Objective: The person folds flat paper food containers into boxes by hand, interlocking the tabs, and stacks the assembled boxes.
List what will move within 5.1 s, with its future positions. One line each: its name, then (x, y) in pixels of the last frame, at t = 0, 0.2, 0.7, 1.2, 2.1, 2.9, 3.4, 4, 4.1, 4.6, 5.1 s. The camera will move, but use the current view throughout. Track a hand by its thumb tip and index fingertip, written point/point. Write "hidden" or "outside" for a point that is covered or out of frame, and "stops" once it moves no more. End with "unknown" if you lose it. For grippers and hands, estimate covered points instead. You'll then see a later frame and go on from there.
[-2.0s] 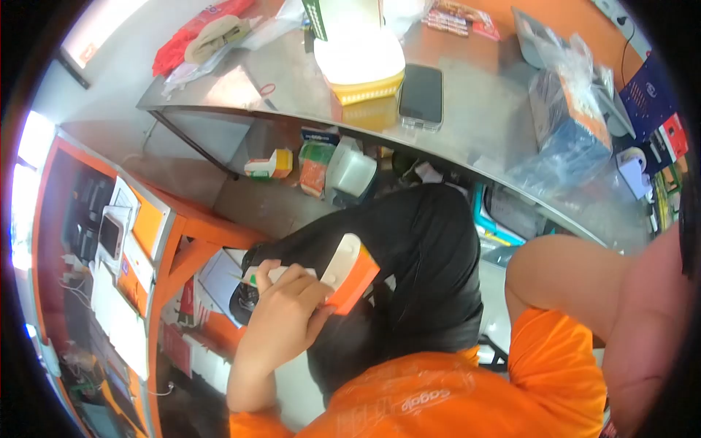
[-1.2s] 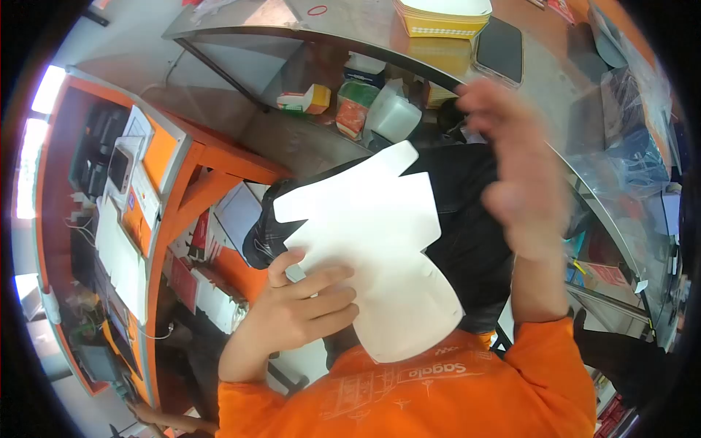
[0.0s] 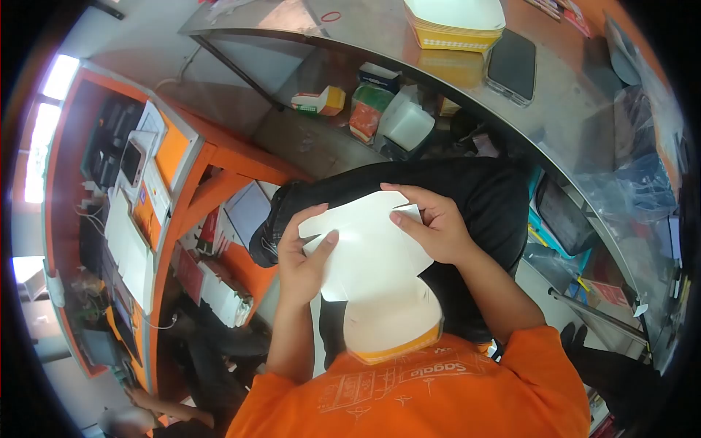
orange, green and white paper food box: (376, 268) (374, 274) (377, 290) (384, 292) (456, 267) (357, 243) (364, 175) (367, 211) (372, 207) (357, 220) (353, 199)
left hand: (337, 234)/(324, 210) (336, 238)/(323, 212) (344, 257)/(346, 236) (353, 256)/(356, 247) (434, 216)/(440, 212) (319, 186)/(304, 175) (360, 210)/(357, 195) (376, 209)/(369, 209) (384, 207)/(377, 207) (362, 217)/(359, 219) (354, 204)/(352, 195)
right hand: (394, 217)/(381, 189) (397, 221)/(380, 202) (388, 239)/(375, 219) (387, 248)/(377, 233) (593, 195)/(601, 201) (396, 202)/(390, 192) (392, 208)/(398, 195) (409, 232)/(414, 214) (414, 223)/(417, 206) (391, 226)/(395, 218) (390, 213)/(388, 201)

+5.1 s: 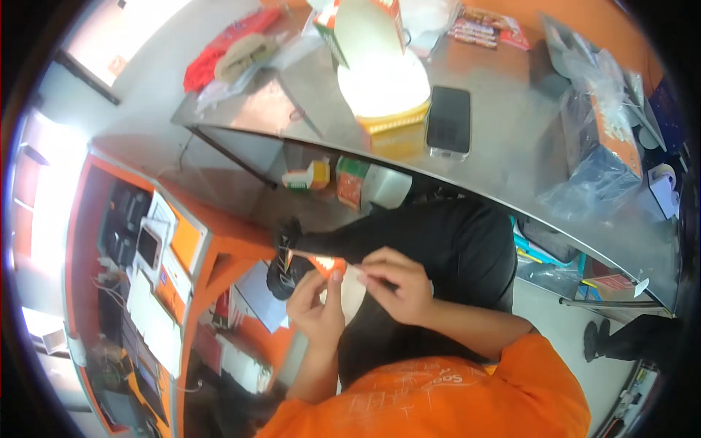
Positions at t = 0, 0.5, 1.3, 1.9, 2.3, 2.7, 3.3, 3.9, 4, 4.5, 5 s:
orange, green and white paper food box: (334, 272) (335, 269) (334, 272) (323, 264) (333, 268) (337, 275) (334, 276) (333, 275) (332, 275) (339, 291) (336, 303)
left hand: (337, 275)/(334, 268) (346, 271)/(343, 268) (357, 274)/(355, 272) (344, 273)/(342, 265) (357, 280)/(352, 277) (356, 289)/(351, 284) (345, 285)/(345, 281) (352, 301)/(350, 278) (358, 302)/(354, 278) (335, 307)/(329, 305) (266, 317)/(292, 305)
right hand: (364, 278)/(360, 269) (367, 271)/(362, 265) (366, 267)/(365, 262) (365, 274)/(362, 265) (365, 277)/(366, 269) (364, 283)/(367, 278) (364, 287)/(364, 278) (363, 284)/(364, 276) (363, 284)/(363, 276) (377, 262)/(370, 238) (365, 304)/(355, 295)

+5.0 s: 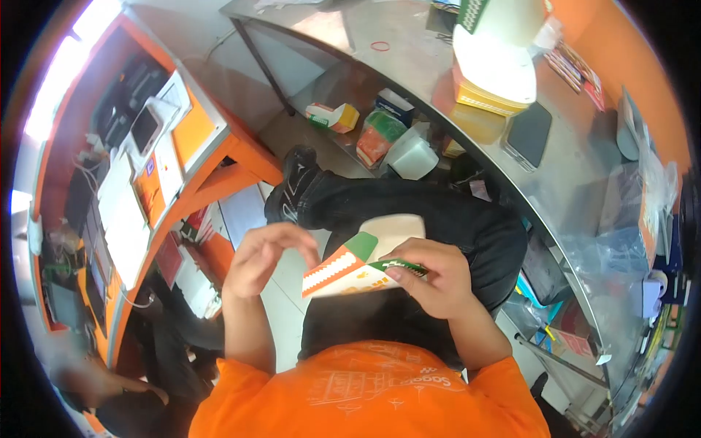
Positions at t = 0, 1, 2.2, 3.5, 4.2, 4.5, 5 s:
orange, green and white paper food box: (361, 261) (381, 205) (398, 236) (418, 295) (431, 218) (543, 121) (516, 22)
left hand: (279, 255)/(310, 247) (353, 262)/(364, 249) (359, 284)/(371, 268) (387, 277)/(394, 275) (402, 192)/(396, 187) (478, 54)/outside (470, 7)/outside
right hand: (394, 273)/(388, 260) (382, 265)/(378, 256) (373, 281)/(371, 272) (449, 242)/(448, 255) (400, 343)/(397, 302) (495, 258)/(496, 230) (514, 102)/(496, 77)

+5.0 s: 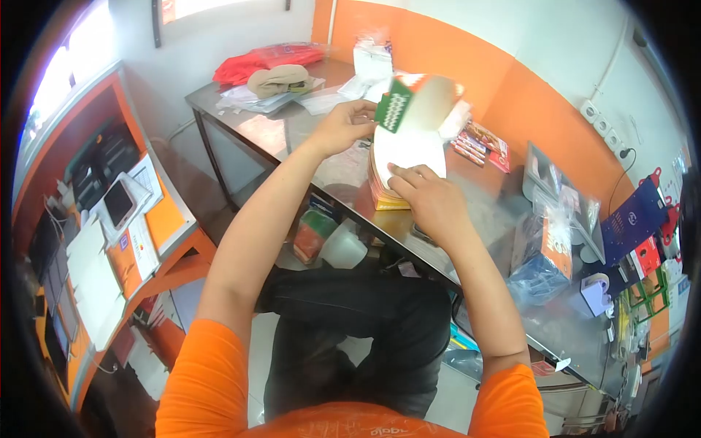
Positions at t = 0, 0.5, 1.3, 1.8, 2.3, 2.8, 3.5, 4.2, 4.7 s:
orange, green and white paper food box: (414, 134) (402, 148) stops
stack of flat paper box blanks: (95, 283) (95, 283) (95, 283) (45, 260) (247, 361) (476, 283) (496, 247) (485, 239) (485, 239)
plastic bag of blue and orange cartons: (543, 252) (543, 252) (543, 252) (543, 252) (543, 252) (543, 252) (537, 253) (565, 251) (353, 289)
left hand: (381, 127)/(384, 111) (375, 147)/(374, 114) (148, 311)/(114, 271) (49, 316)/(43, 306) (147, 397)/(140, 388) (455, 345)/(476, 331) (476, 311)/(498, 296) (407, 350)/(417, 339) (288, 338)/(332, 292)
right hand: (411, 198)/(397, 183) (376, 206)/(390, 190) (364, 295)/(365, 277) (332, 321)/(331, 306) (344, 320)/(343, 307) (352, 313)/(352, 302) (560, 236)/(571, 229) (614, 221)/(601, 219) (371, 233)/(363, 248)

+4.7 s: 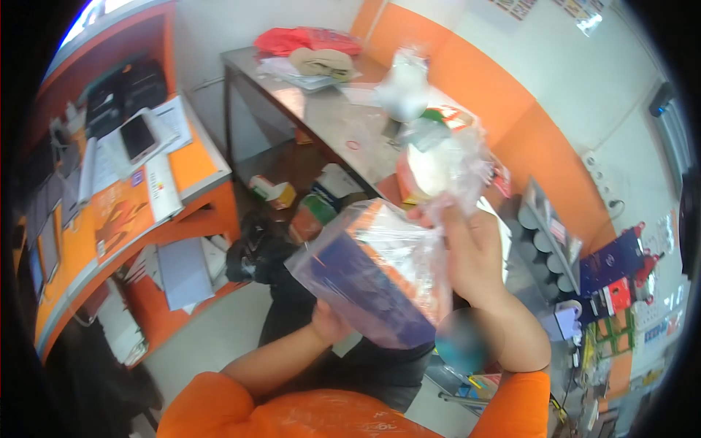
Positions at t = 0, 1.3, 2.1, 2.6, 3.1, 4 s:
plastic bag of blue and orange cartons: (378, 268) (292, 222) (344, 114) (356, 111) stops
left hand: (320, 304)/(361, 266) (240, 215)/(283, 206) (320, 260)/(317, 251) stops
right hand: (445, 210)/(429, 223) (331, 141)/(315, 155) (357, 74)/(360, 80) (444, 254)/(458, 244) (487, 284)/(486, 276) (486, 292)/(485, 278)

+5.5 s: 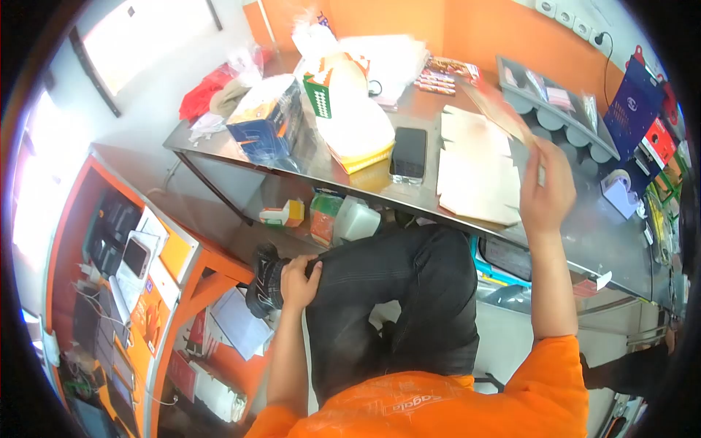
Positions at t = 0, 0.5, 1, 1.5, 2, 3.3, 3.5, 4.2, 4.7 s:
single flat paper box blank: (504, 118) (301, 292) (300, 281) (298, 288) (301, 304) (283, 277) (261, 266) (276, 261) (250, 290)
left hand: (320, 264)/(315, 258) (297, 363)/(237, 343) (297, 299)/(293, 292) (322, 296)/(321, 290) (333, 314)/(332, 308) (317, 311)/(316, 293) (298, 302)/(296, 284) (298, 293)/(295, 284) (295, 316)/(294, 305)
right hand: (532, 153)/(533, 144) (370, 374)/(355, 373) (335, 272)/(324, 251) (342, 278)/(355, 262) (350, 279)/(355, 272) (322, 313)/(316, 300) (310, 304)/(301, 290) (307, 285)/(308, 278) (293, 308)/(303, 302)

